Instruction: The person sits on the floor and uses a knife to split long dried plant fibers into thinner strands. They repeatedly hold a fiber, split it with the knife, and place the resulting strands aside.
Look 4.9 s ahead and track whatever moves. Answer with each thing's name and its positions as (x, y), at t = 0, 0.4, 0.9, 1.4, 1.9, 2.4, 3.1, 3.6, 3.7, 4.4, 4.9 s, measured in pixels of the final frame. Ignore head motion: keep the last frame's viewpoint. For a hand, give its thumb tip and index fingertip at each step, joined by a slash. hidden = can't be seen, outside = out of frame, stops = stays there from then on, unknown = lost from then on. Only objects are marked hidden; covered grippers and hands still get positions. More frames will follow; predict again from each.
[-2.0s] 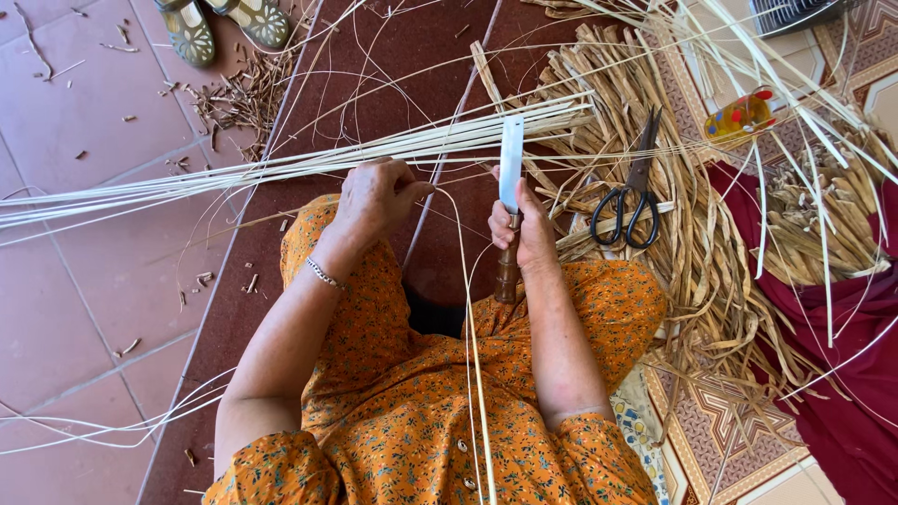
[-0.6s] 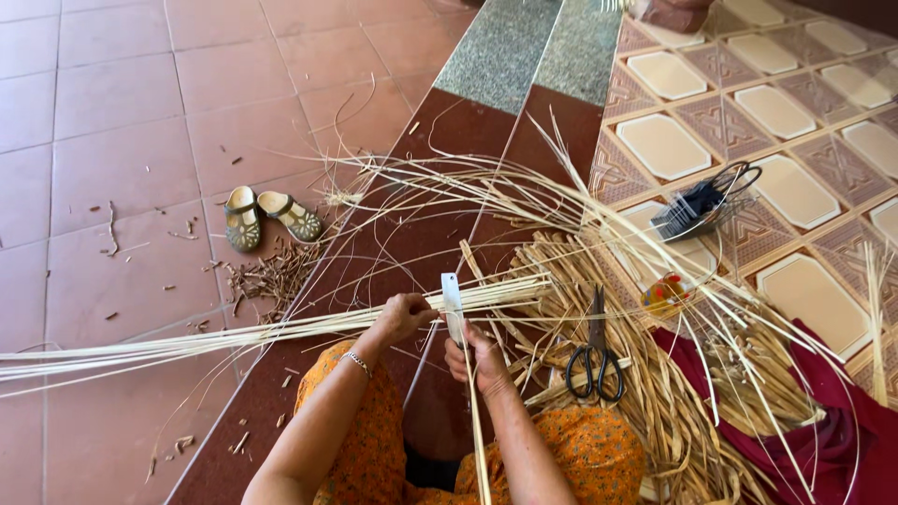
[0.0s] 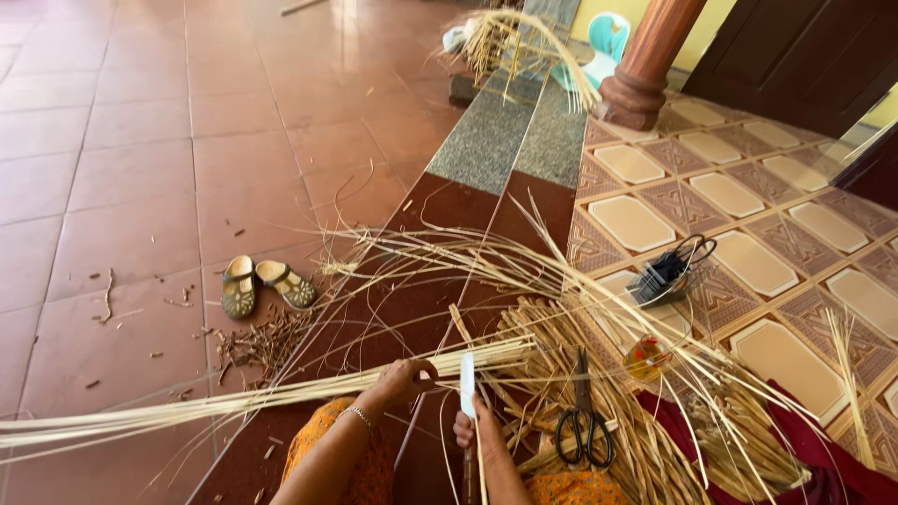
wooden-handled knife: (467, 414) (461, 402) (458, 453) (457, 485) (557, 470) (584, 469) (632, 477) (627, 461) (630, 462) (621, 459) (610, 458)
long tan fiber strip: (473, 407) (470, 399) (499, 400) (536, 385) (470, 382) hidden hidden hidden hidden hidden hidden
thin split fiber strand: hidden hidden hidden hidden hidden hidden hidden hidden hidden (516, 460) (531, 415)
left hand: (434, 384)/(433, 377) (442, 381)/(437, 383) (417, 397)/(414, 393) (343, 348)/(345, 347) (245, 356)/(243, 358) (196, 398)/(192, 389) (548, 432)/(573, 383) (516, 439)/(527, 434) (515, 456)/(530, 431) (498, 500)/(515, 463) (531, 422)/(533, 420)
right hand: (471, 379)/(448, 377) (465, 384)/(441, 380) (468, 418)/(445, 411) (474, 449)/(449, 443) (614, 464)/(539, 430) (632, 472)/(582, 430) (659, 468)/(619, 438) (654, 460)/(598, 425) (658, 461)/(603, 425) (642, 460)/(590, 426) (628, 458)/(574, 426)

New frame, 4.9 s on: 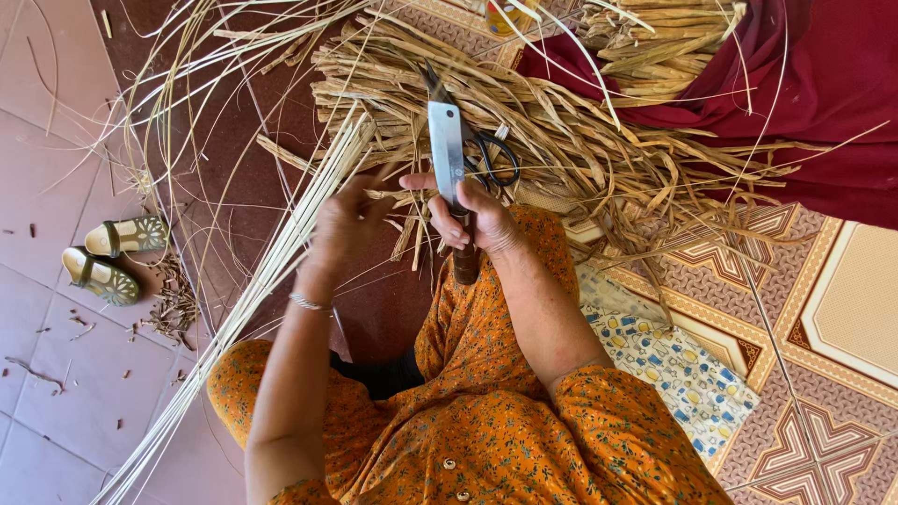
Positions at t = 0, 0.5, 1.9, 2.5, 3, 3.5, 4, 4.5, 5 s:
wooden-handled knife: (453, 191) (465, 183) (456, 121) (461, 106) (463, 105) (449, 96) (451, 87) (459, 96) (476, 94)
thin split fiber strand: (379, 194) (305, 228) (279, 162) (310, 148) (306, 138) (291, 69) outside (344, 40) hidden
left hand: (384, 201)/(385, 196) (299, 234)/(305, 231) (294, 203)/(248, 137) (320, 165)/(307, 145) (313, 151)/(312, 140) (287, 76)/(292, 89) outside (341, 55)/(348, 54) (330, 39)/(335, 64)
right hand: (463, 184)/(405, 185) (486, 162)/(421, 147) (449, 86)/(429, 93) (456, 78)/(438, 81) (455, 75)/(442, 75) (438, 82)/(417, 77) (440, 72)/(422, 69) (450, 68)/(434, 76) (500, 61)/(453, 61)

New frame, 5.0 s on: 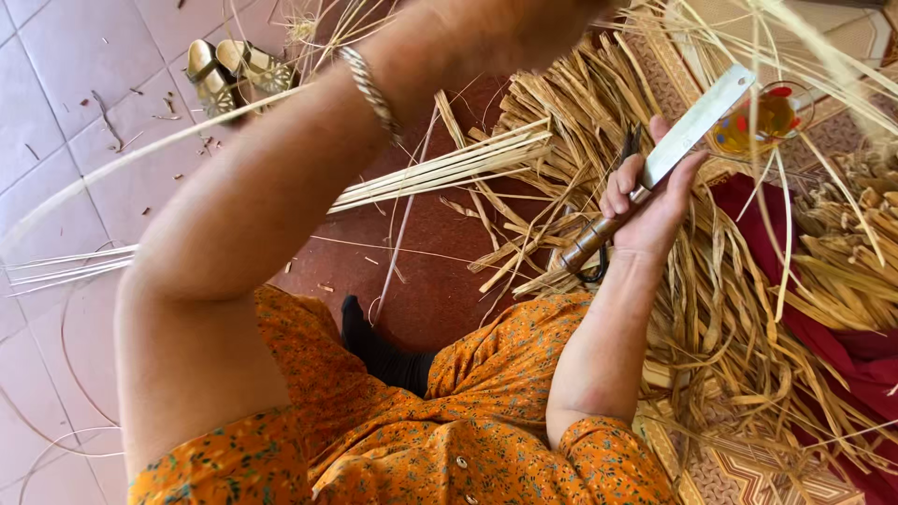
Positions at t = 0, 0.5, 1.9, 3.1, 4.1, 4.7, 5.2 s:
wooden-handled knife: (655, 168) (630, 193) (630, 163) (580, 136) (647, 185) (671, 174) (649, 163)
thin split fiber strand: hidden hidden (472, 139) (472, 139) (472, 139) (472, 139) (394, 150)
left hand: (562, 30)/(545, 55) (496, 221)/(499, 222) (455, 238)/(456, 234) (384, 147)/(386, 115) (718, 354)/(787, 341) (516, 177)/(533, 162) (398, 154)/(392, 147)
right hand: (709, 160)/(656, 118) (601, 160)/(599, 156) (602, 153)/(608, 152) (597, 144)/(596, 139) (641, 177)/(615, 157) (637, 160)/(626, 146) (640, 159)/(631, 145)

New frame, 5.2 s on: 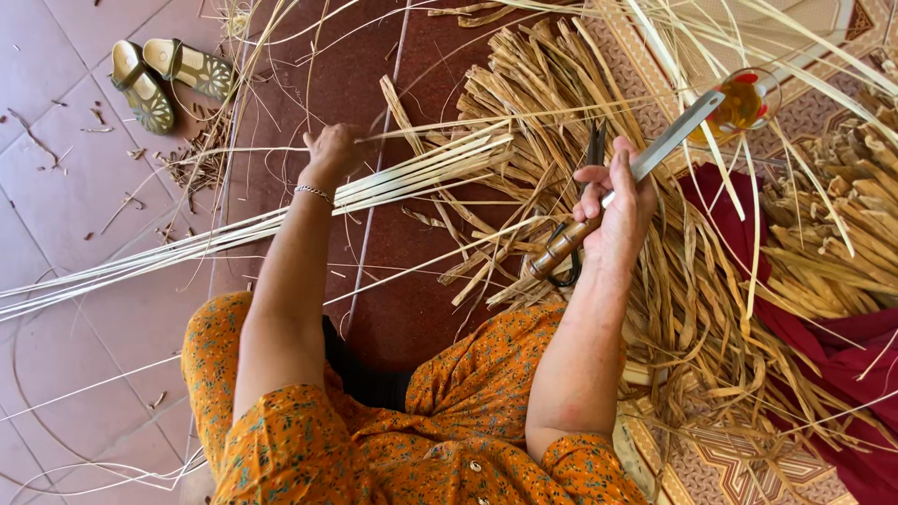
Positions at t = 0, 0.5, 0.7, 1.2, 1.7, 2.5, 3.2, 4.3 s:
wooden-handled knife: (629, 182) (644, 178) (638, 178) (647, 168) (625, 239) (442, 255) (445, 266) (445, 266)
black scissors: (586, 208) (586, 208) (586, 208) (586, 208) (586, 208) (586, 208) (606, 223) (615, 273)
thin split fiber strand: (368, 139) (380, 54) (386, 12) hidden hidden hidden hidden hidden
long cream fiber strip: (344, 296) (344, 296) (344, 296) (335, 297) (240, 279) (137, 318) (127, 355) (137, 363)
right hand: (627, 151)/(619, 133) (638, 148)/(633, 131) (635, 148)/(633, 131) (664, 144)/(658, 121) (665, 194)/(649, 132) (447, 225)/(484, 175) (600, 256)/(629, 227) (623, 281)/(602, 244)

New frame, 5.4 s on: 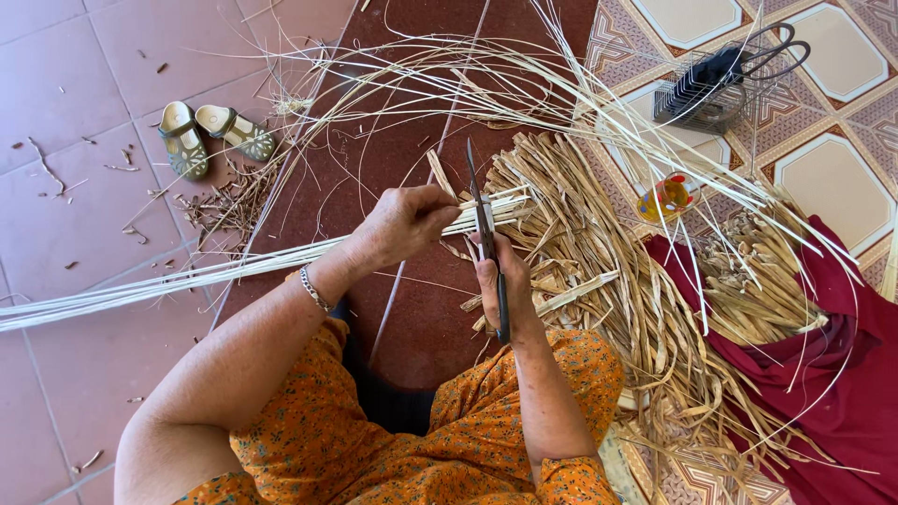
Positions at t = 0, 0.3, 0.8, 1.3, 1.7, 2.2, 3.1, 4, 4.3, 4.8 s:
wooden-handled knife: (481, 252) (481, 252) (481, 252) (481, 252) (499, 264) (496, 237) stops
black scissors: (487, 245) (496, 242) (587, 249) stops
long cream fiber strip: (281, 255) (282, 253) (299, 231) (300, 228) (283, 230) (271, 235) (273, 216) (275, 217) (276, 219) (277, 225)
left hand: (454, 213)/(453, 212) (453, 208)/(451, 211) (445, 197)/(444, 203) (447, 195)/(441, 200) (436, 198)/(434, 199) (457, 218)/(453, 218) (460, 234)/(456, 234) (462, 237)/(452, 238) stops
right hand: (487, 261)/(474, 238) (497, 257)/(477, 245) (568, 257)/(598, 242) (492, 260)/(510, 248) (484, 251)/(507, 223) (520, 242)/(480, 204) (518, 256)/(471, 227) (513, 262)/(470, 233) (511, 263)/(470, 236) (514, 256)/(474, 233)

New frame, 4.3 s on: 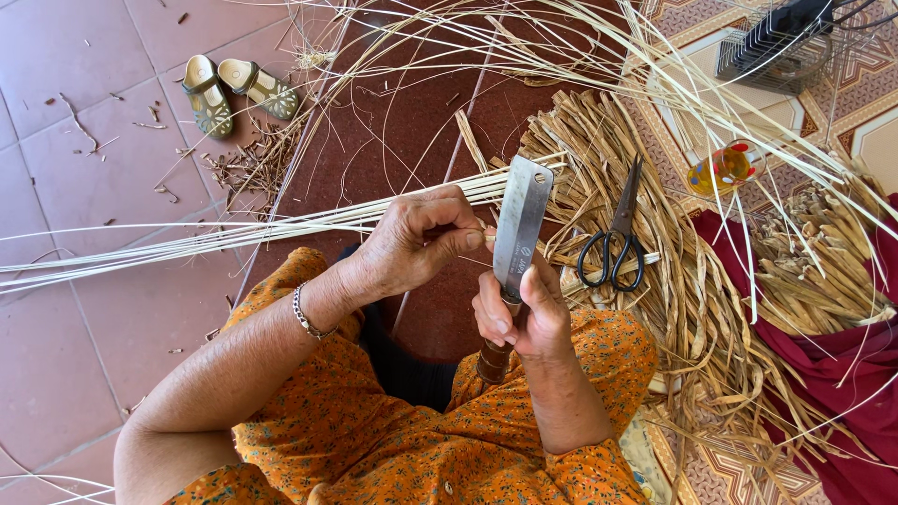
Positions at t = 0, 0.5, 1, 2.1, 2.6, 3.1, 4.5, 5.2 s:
wooden-handled knife: (514, 269) (520, 263) (549, 261) (555, 253) (554, 253) (553, 257) (571, 257) (575, 268)
long cream fiber strip: (267, 223) (268, 229) (282, 231) (288, 228) (295, 253) (299, 252) (299, 243) (300, 252)
left hand: (481, 239)/(470, 239) (484, 244)/(474, 239) (484, 243)/(467, 235) (485, 237)/(474, 231) (491, 236)/(477, 237) (502, 234)/(493, 207) (482, 222)/(478, 219) (496, 227)/(500, 218)
right hand: (537, 272)/(489, 238) (541, 263)/(494, 234) (559, 258)/(492, 238) (560, 248)/(502, 234) (552, 249)/(496, 236) (537, 241)/(499, 241) (554, 237)/(507, 222) (558, 256)/(511, 229)

